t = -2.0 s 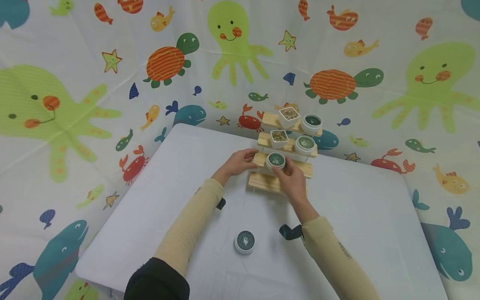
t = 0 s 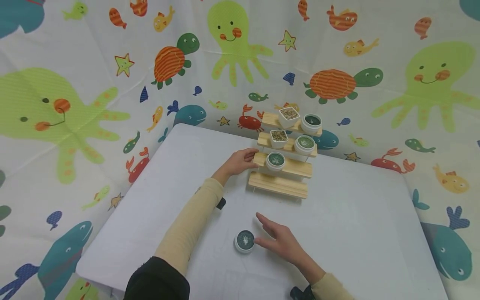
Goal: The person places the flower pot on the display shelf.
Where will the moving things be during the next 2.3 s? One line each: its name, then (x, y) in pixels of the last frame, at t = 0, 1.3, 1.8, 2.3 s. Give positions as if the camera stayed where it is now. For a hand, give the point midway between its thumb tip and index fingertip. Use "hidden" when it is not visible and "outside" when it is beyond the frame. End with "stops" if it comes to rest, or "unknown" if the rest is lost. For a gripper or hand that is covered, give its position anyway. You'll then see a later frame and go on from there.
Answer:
round white pot with green succulent: (245, 242) (246, 240) (258, 223) hidden
right hand: (251, 229) (243, 239) (255, 223) unknown

